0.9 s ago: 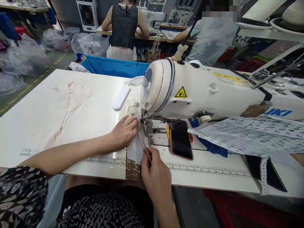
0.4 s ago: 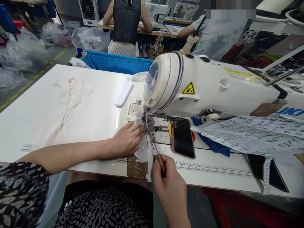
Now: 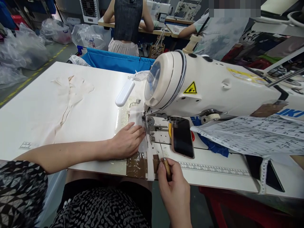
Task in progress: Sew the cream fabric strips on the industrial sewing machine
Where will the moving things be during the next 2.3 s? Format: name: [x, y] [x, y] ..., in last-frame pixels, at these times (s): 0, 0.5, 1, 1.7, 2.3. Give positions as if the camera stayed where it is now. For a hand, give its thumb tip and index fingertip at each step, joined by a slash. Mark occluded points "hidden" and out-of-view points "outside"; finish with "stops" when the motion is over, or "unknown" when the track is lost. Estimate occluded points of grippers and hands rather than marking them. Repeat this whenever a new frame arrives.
sheer cream fabric piece: [138, 125] [136, 117] [136, 113] [135, 109] [136, 108]
wooden-handled awl: [165, 163] [166, 164] [165, 162] [144, 146] hidden
left hand: [140, 143]/[145, 134] [141, 145]/[146, 134] [142, 142]/[145, 131] [140, 134]/[142, 128] [138, 131]/[142, 124]
right hand: [161, 163]/[161, 164] [162, 163]/[161, 164] [162, 162]/[166, 152] [143, 144]/[140, 139] [141, 141]/[141, 134]

